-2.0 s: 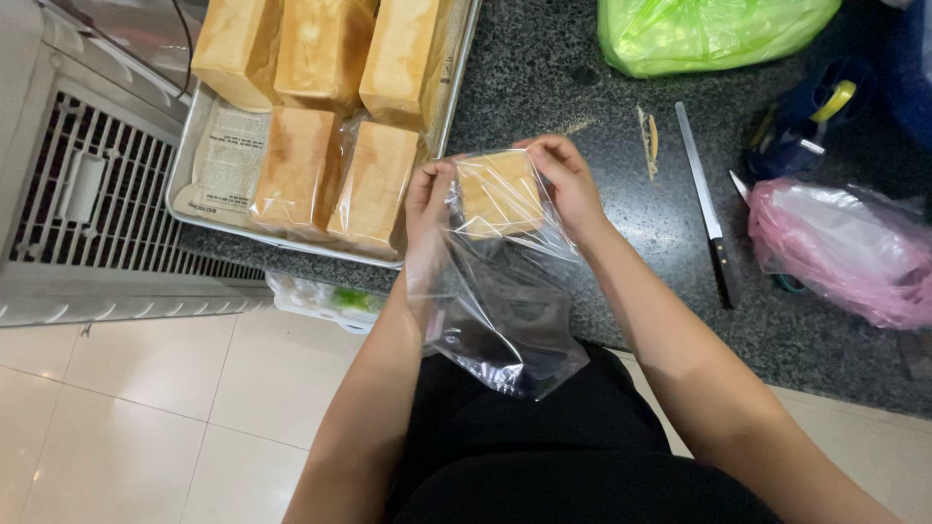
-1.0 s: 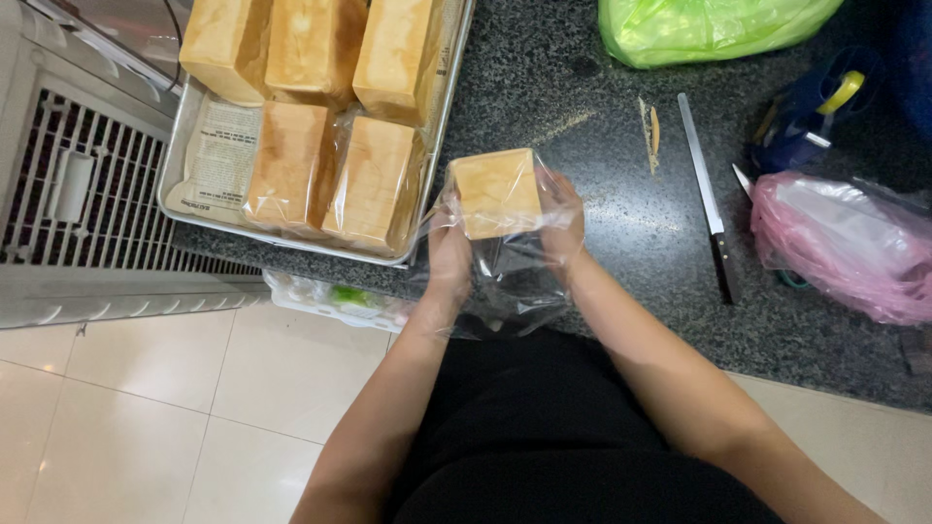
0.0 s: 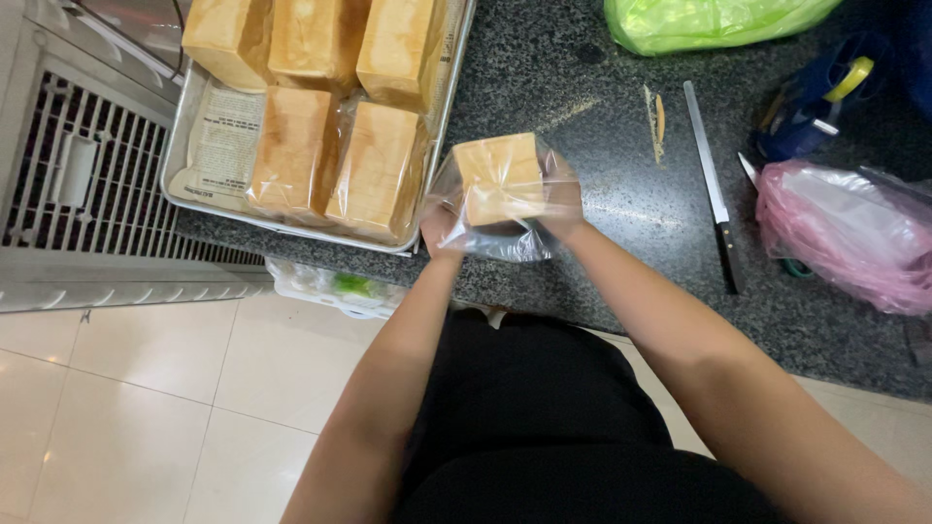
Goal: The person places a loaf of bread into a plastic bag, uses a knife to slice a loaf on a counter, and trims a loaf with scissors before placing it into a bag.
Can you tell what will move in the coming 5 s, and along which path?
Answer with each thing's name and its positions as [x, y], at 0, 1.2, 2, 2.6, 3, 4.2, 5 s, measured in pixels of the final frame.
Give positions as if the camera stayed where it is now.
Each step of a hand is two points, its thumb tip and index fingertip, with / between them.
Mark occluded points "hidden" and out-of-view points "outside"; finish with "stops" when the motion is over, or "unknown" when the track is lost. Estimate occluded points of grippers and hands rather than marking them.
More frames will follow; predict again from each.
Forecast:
sliced bread loaf: [499, 180] [480, 224] [486, 219] [472, 247] [474, 261] [469, 231] [485, 229]
clear plastic bag: [499, 196] [481, 207] [492, 214] [490, 224] [488, 236] [486, 215] [498, 212]
left hand: [468, 202]/[460, 198] [435, 231]/[471, 233] [451, 224]/[447, 232] [408, 185]/[405, 214] [445, 161]/[435, 188] [418, 240]/[427, 240] [478, 272]/[427, 200]
right hand: [515, 190]/[521, 161] [530, 212]/[497, 237] [531, 202]/[531, 205] [567, 190]/[583, 209] [527, 285]/[551, 300] [560, 192]/[578, 198] [501, 287]/[549, 214]

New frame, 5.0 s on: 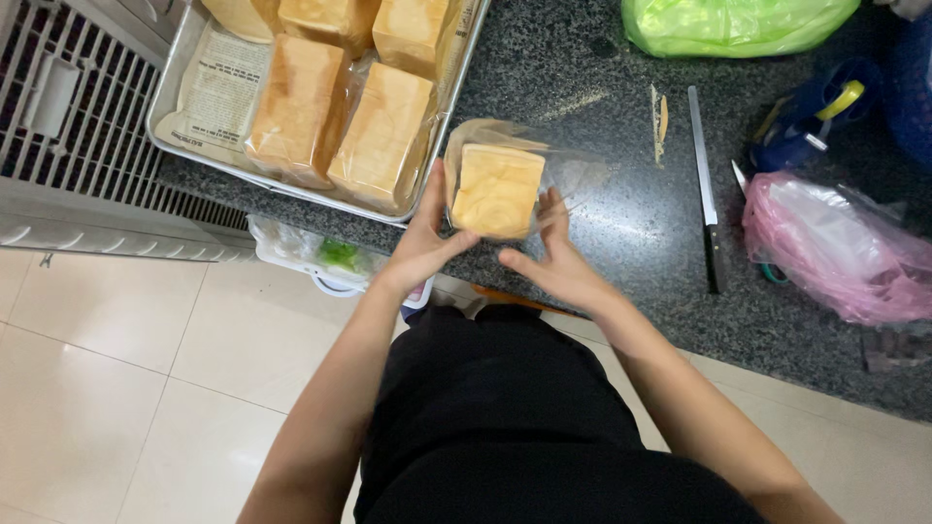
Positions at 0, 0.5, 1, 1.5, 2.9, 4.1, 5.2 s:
sliced bread loaf: [497, 191] [489, 190] [491, 189] [492, 186] [509, 175] [492, 181] [491, 188]
clear plastic bag: [505, 178] [499, 176] [500, 176] [498, 173] [513, 163] [490, 162] [492, 173]
left hand: [482, 235]/[435, 158] [474, 201]/[432, 172] [473, 200]/[442, 166] [477, 206]/[444, 171] [570, 197]/[519, 173] [484, 222]/[448, 174] [505, 258]/[506, 205]
right hand: [501, 253]/[554, 185] [518, 199]/[537, 161] [518, 195]/[535, 157] [515, 200]/[538, 156] [499, 213]/[544, 157] [494, 224]/[499, 178] [510, 160]/[516, 89]

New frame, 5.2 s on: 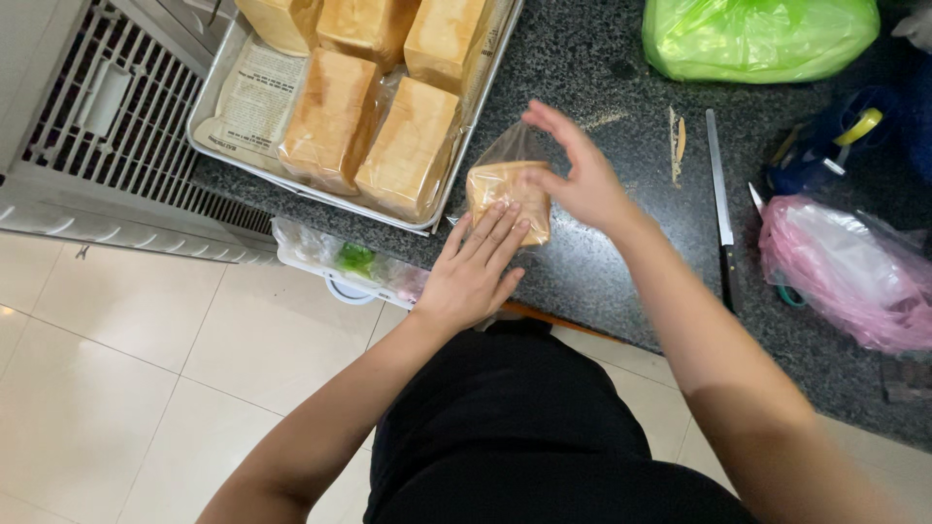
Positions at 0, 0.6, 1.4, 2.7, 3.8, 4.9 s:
sliced bread loaf: [508, 201] [507, 205] [517, 201] [780, 183] [736, 207] [753, 216]
clear plastic bag: [510, 186] [507, 202] [517, 201] [780, 183] [736, 207] [753, 216]
left hand: [521, 270]/[522, 218] [526, 259]/[536, 208] [503, 248]/[513, 197] [761, 234]/[780, 189] [709, 255]/[744, 213] [713, 268]/[750, 223]
right hand: [527, 174]/[535, 105] [504, 180]/[497, 170] [539, 249]/[522, 230] [827, 113]/[807, 121] [755, 154]/[742, 153] [790, 268]/[809, 261]

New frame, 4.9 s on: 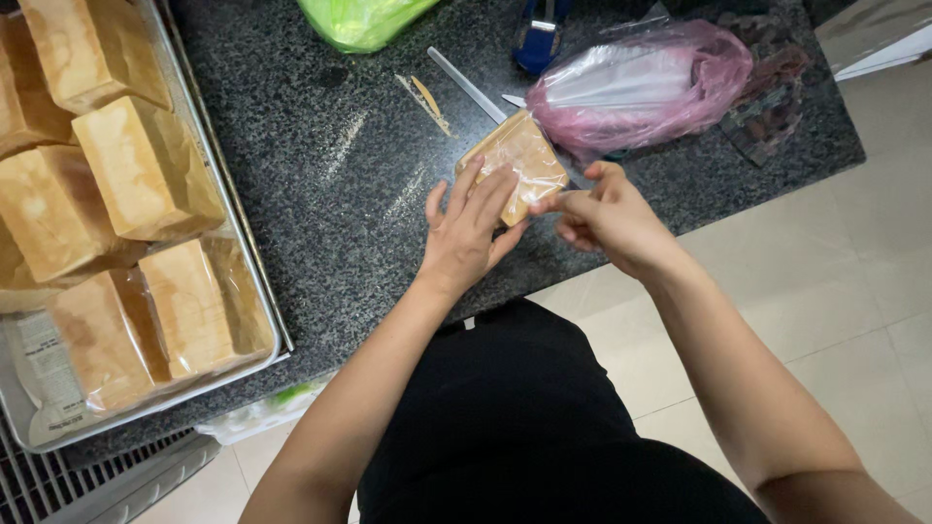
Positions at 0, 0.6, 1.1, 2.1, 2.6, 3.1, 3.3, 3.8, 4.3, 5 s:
sliced bread loaf: [514, 167] [510, 164] [498, 168] [292, 332] [65, 429] [77, 406] [50, 401] [52, 389] stops
clear plastic bag: [514, 167] [510, 164] [498, 168] [288, 327] [65, 429] [79, 409] [52, 404] [54, 392] stops
golden bread loaf: [146, 167] [146, 167] [146, 167] [146, 167] [146, 167] [146, 167] [146, 167] [146, 167] [146, 167] [88, 169]
left hand: [524, 225]/[512, 178] [509, 227]/[542, 199] [530, 237]/[532, 200] [256, 407]/[212, 372] [30, 496]/[48, 472] [43, 480]/[47, 470] [44, 464]/[1, 478] [109, 419]/outside [171, 300]/[88, 272] [162, 196]/[9, 186]
right hand: [560, 196]/[585, 167] [593, 197]/[580, 208] [599, 198]/[591, 204] [305, 301]/[304, 263] [6, 429]/[7, 375] [25, 389]/[13, 359] [46, 407]/[26, 377] [56, 406]/[35, 393] [208, 332]/[199, 327] [368, 283]/[362, 277]

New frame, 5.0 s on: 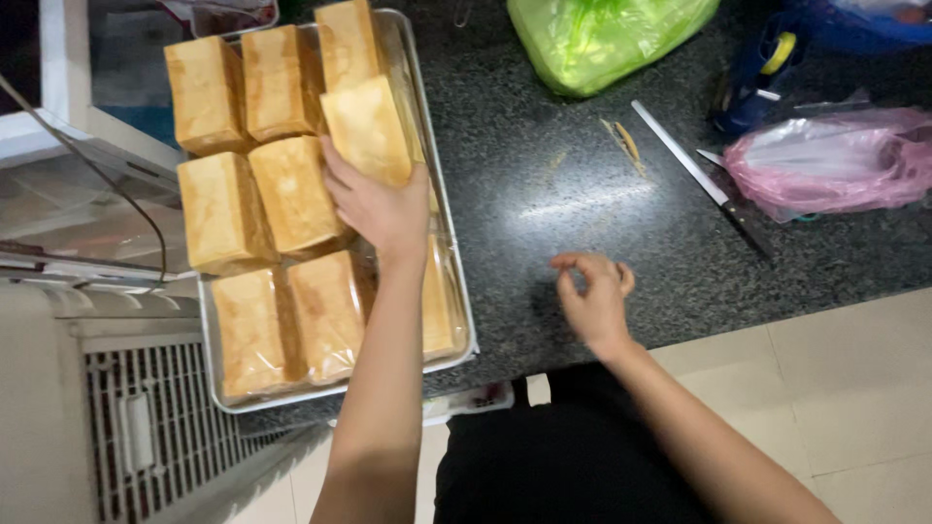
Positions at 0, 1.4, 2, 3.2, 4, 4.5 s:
golden bread loaf: [371, 134] [605, 166] [586, 171] [586, 171] [590, 166] [601, 168]
black-handled bread knife: [703, 182] [689, 168] [668, 190] [665, 202] [619, 176] [654, 168]
left hand: [418, 165]/[320, 139] [628, 187]/[596, 120] [645, 176]/[602, 116] [639, 177]/[599, 116] [645, 171]/[598, 116] [639, 185]/[596, 120]
right hand: [563, 274]/[556, 268] [751, 240]/[745, 221] [718, 239]/[714, 225] [717, 248]/[717, 237] [655, 207]/[658, 205] [712, 229]/[709, 218]

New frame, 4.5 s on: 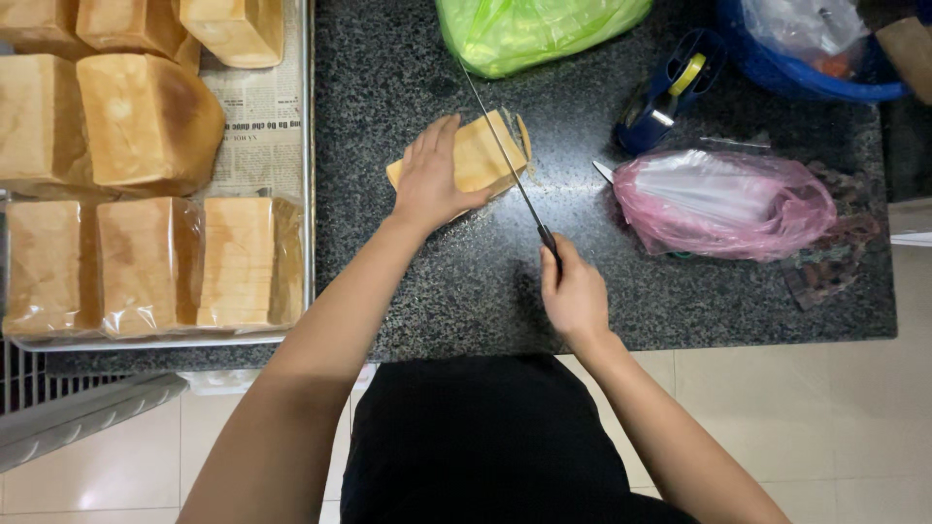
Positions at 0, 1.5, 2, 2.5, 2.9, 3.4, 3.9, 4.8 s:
black-handled bread knife: [515, 178] [505, 217] [488, 193] [479, 174] [501, 199] [473, 166] [492, 206] [519, 234]
left hand: [492, 193]/[458, 112] [481, 190]/[450, 119] [481, 187]/[449, 120] [483, 190]/[447, 118] [474, 195]/[446, 123] [474, 192]/[445, 122] [469, 193]/[441, 123] [486, 154]/[436, 80]
right hand: [547, 255]/[551, 242] [529, 275]/[535, 266] [512, 243]/[520, 242] [502, 222]/[509, 215] [536, 273]/[541, 259] [503, 218]/[509, 214] [520, 267]/[526, 264] [549, 308]/[552, 297]

